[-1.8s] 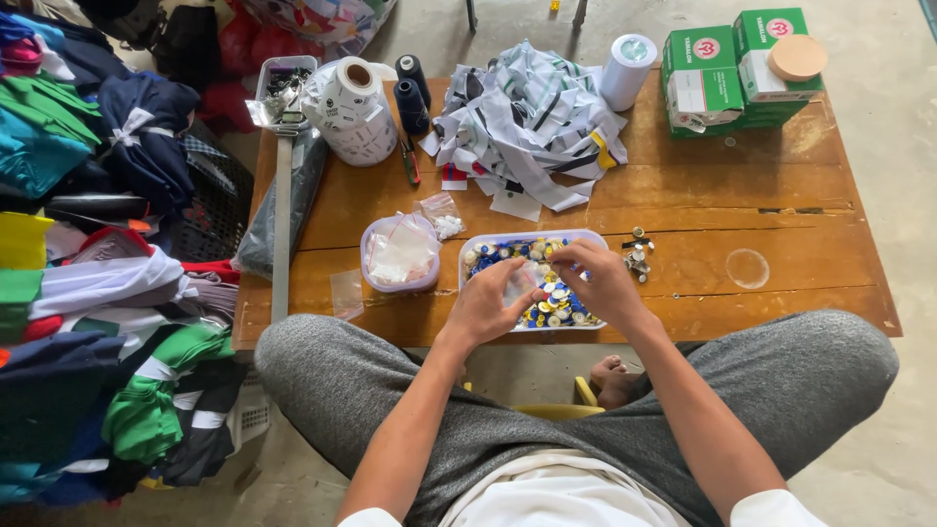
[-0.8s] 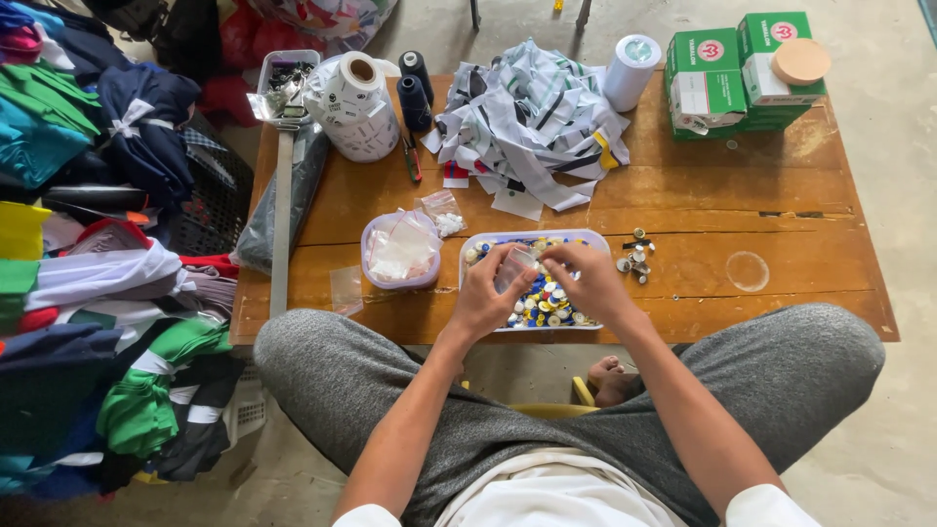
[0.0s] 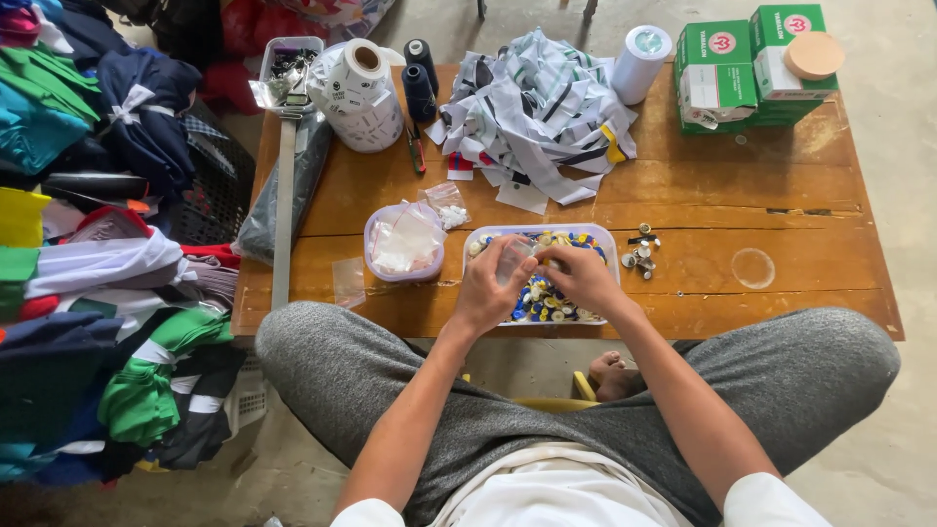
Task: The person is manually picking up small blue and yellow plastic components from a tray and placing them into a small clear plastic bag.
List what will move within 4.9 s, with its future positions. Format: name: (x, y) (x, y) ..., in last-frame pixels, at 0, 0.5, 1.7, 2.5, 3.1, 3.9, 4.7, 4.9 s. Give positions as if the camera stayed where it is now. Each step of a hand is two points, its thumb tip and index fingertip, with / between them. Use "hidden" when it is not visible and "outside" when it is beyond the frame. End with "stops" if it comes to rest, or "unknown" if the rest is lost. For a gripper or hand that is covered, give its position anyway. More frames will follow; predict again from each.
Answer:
small clear plastic zip bag: (512, 262) (517, 264) (531, 277) (530, 279) (541, 279) (527, 273) stops
left hand: (536, 261)/(527, 243) (543, 266)/(529, 245) (547, 284)/(537, 254) (547, 289)/(539, 257) (539, 298)/(542, 266) (546, 285)/(535, 253) stops
right hand: (539, 273)/(533, 259) (552, 256)/(546, 242) (557, 263)/(549, 257) (547, 277)/(538, 265) (563, 268)/(557, 261) (550, 276)/(538, 264) (541, 287)/(543, 282) (554, 272)/(543, 257)

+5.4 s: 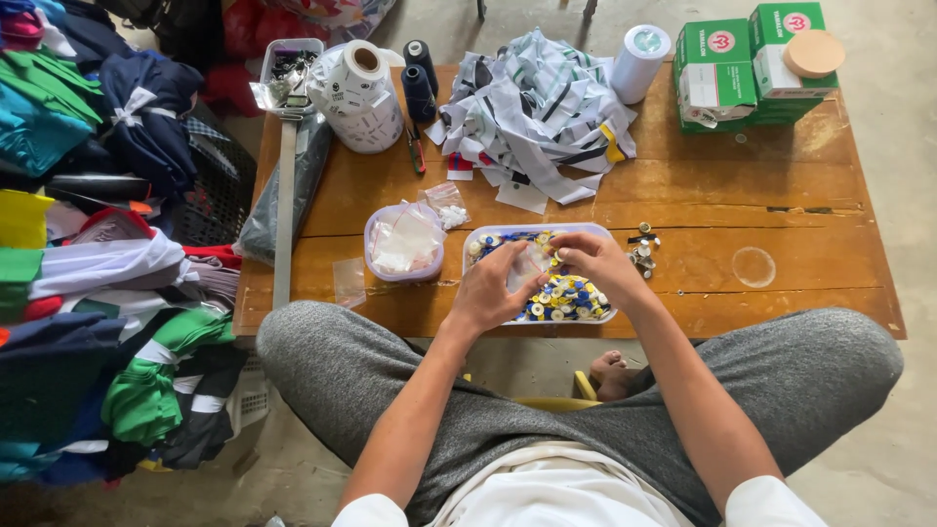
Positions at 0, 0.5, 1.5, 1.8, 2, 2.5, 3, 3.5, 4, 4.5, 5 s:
right hand: (560, 251)/(551, 239) (562, 268)/(549, 250) (564, 270)/(559, 261) (562, 256)/(560, 241) (557, 256)/(559, 240) (558, 254)/(553, 244) (556, 280)/(554, 270) (562, 250)/(554, 240) (563, 255)/(558, 243) (561, 259)/(558, 248) (551, 263)/(546, 250)

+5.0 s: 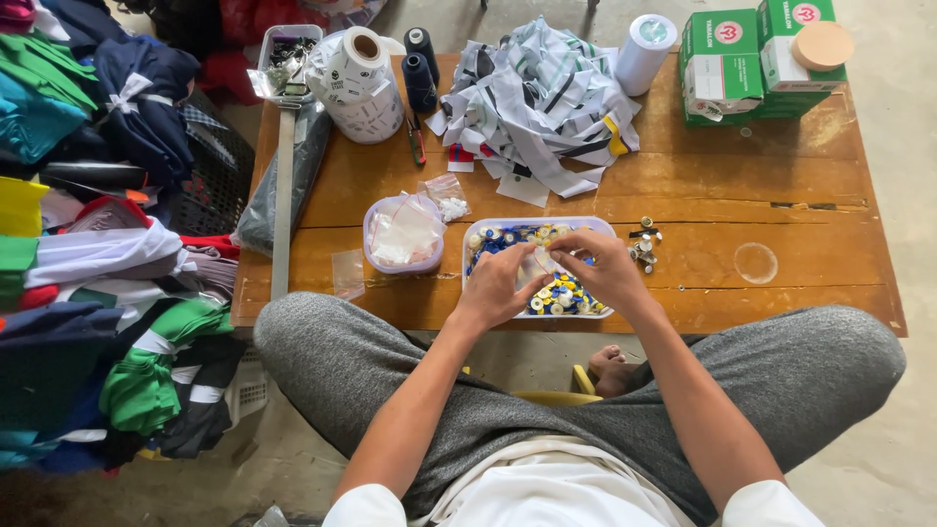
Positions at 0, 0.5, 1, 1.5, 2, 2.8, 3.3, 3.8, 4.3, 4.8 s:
left hand: (549, 277)/(538, 248) (550, 273)/(536, 248) (551, 273)/(536, 246) (548, 275)/(534, 248) (547, 273)/(532, 247) (548, 274)/(532, 245) (550, 280)/(535, 250) (548, 277)/(536, 247) (550, 285)/(542, 270) (547, 278)/(543, 273)
right hand: (552, 257)/(548, 243) (541, 275)/(542, 263) (559, 262)/(551, 248) (569, 250)/(554, 232) (573, 255)/(555, 236) (566, 256)/(557, 245) (558, 252)/(557, 237) (546, 265)/(543, 253) (561, 253)/(553, 244) (568, 246)/(558, 238)

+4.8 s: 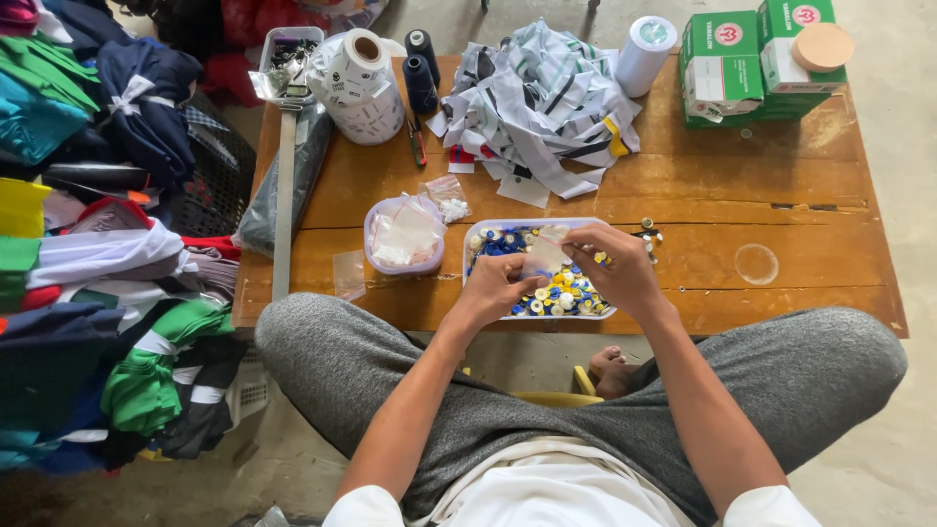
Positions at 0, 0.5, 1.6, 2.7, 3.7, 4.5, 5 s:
small clear plastic zip bag: (545, 255) (546, 255) (531, 261) stops
left hand: (547, 279)/(543, 274) (545, 286)/(544, 252) (551, 274)/(532, 237) (552, 274)/(536, 241) stops
right hand: (568, 248)/(558, 239) (565, 253)/(563, 247) (566, 258)/(561, 240) (578, 236)/(564, 229) (559, 252)/(556, 241) (561, 267)/(564, 242) (558, 266)/(555, 256)

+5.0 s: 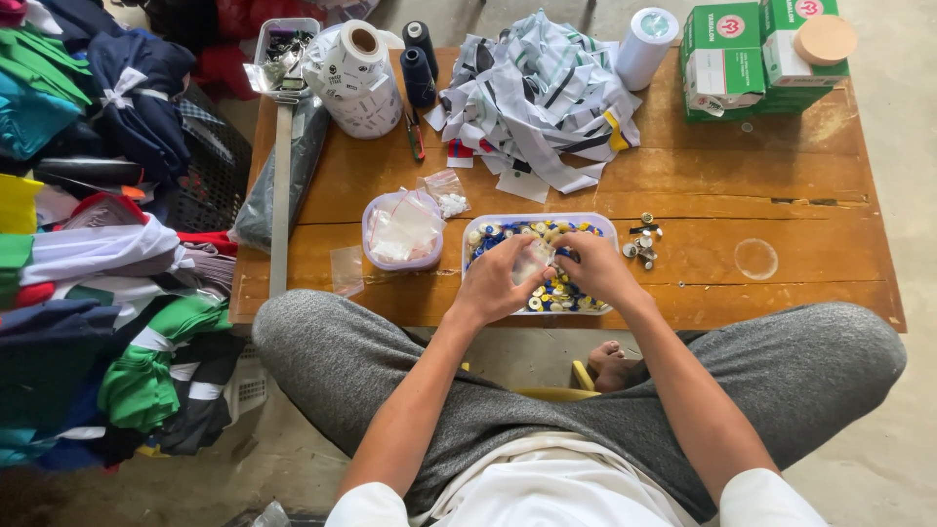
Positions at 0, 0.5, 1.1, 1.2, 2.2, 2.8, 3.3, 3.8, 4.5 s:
small clear plastic zip bag: (531, 261) (527, 260) (531, 262) (531, 263) (535, 263) (548, 252) (549, 251) (543, 254) (531, 252)
left hand: (550, 273)/(536, 242) (549, 271)/(535, 240) (550, 274)/(536, 241) (550, 275)/(536, 241) (549, 271)/(538, 249) (543, 280)/(541, 257) (550, 278)/(542, 268) (562, 280)/(550, 238) (551, 265)/(532, 235)
right hand: (557, 261)/(554, 250) (569, 232)/(560, 226) (560, 255)/(552, 243) (561, 256)/(551, 242) (554, 252)/(549, 244) (569, 243)/(561, 231) (565, 246)/(562, 238) (551, 264)/(562, 261) (560, 250)/(562, 226)

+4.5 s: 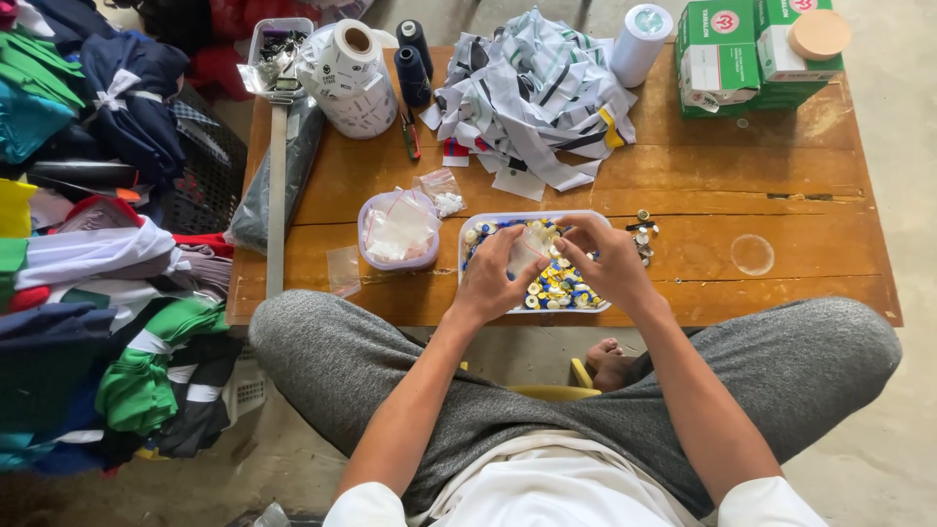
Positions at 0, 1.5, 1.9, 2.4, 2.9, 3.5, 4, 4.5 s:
small clear plastic zip bag: (527, 250) (524, 256) (532, 260) (535, 260) (536, 260) (549, 258) (545, 262) (529, 265)
left hand: (547, 264)/(527, 234) (547, 258)/(532, 236) (554, 268)/(542, 244) (551, 270)/(542, 244) (553, 274)/(545, 238) (545, 274)/(546, 263) (538, 282)/(539, 262) (551, 278)/(542, 245)
right hand: (556, 248)/(557, 224) (561, 255)/(558, 242) (564, 244)/(558, 230) (555, 247)/(551, 240) (552, 262)/(548, 249) (560, 256)/(565, 248) (555, 254)/(553, 249) (550, 263)/(534, 250)

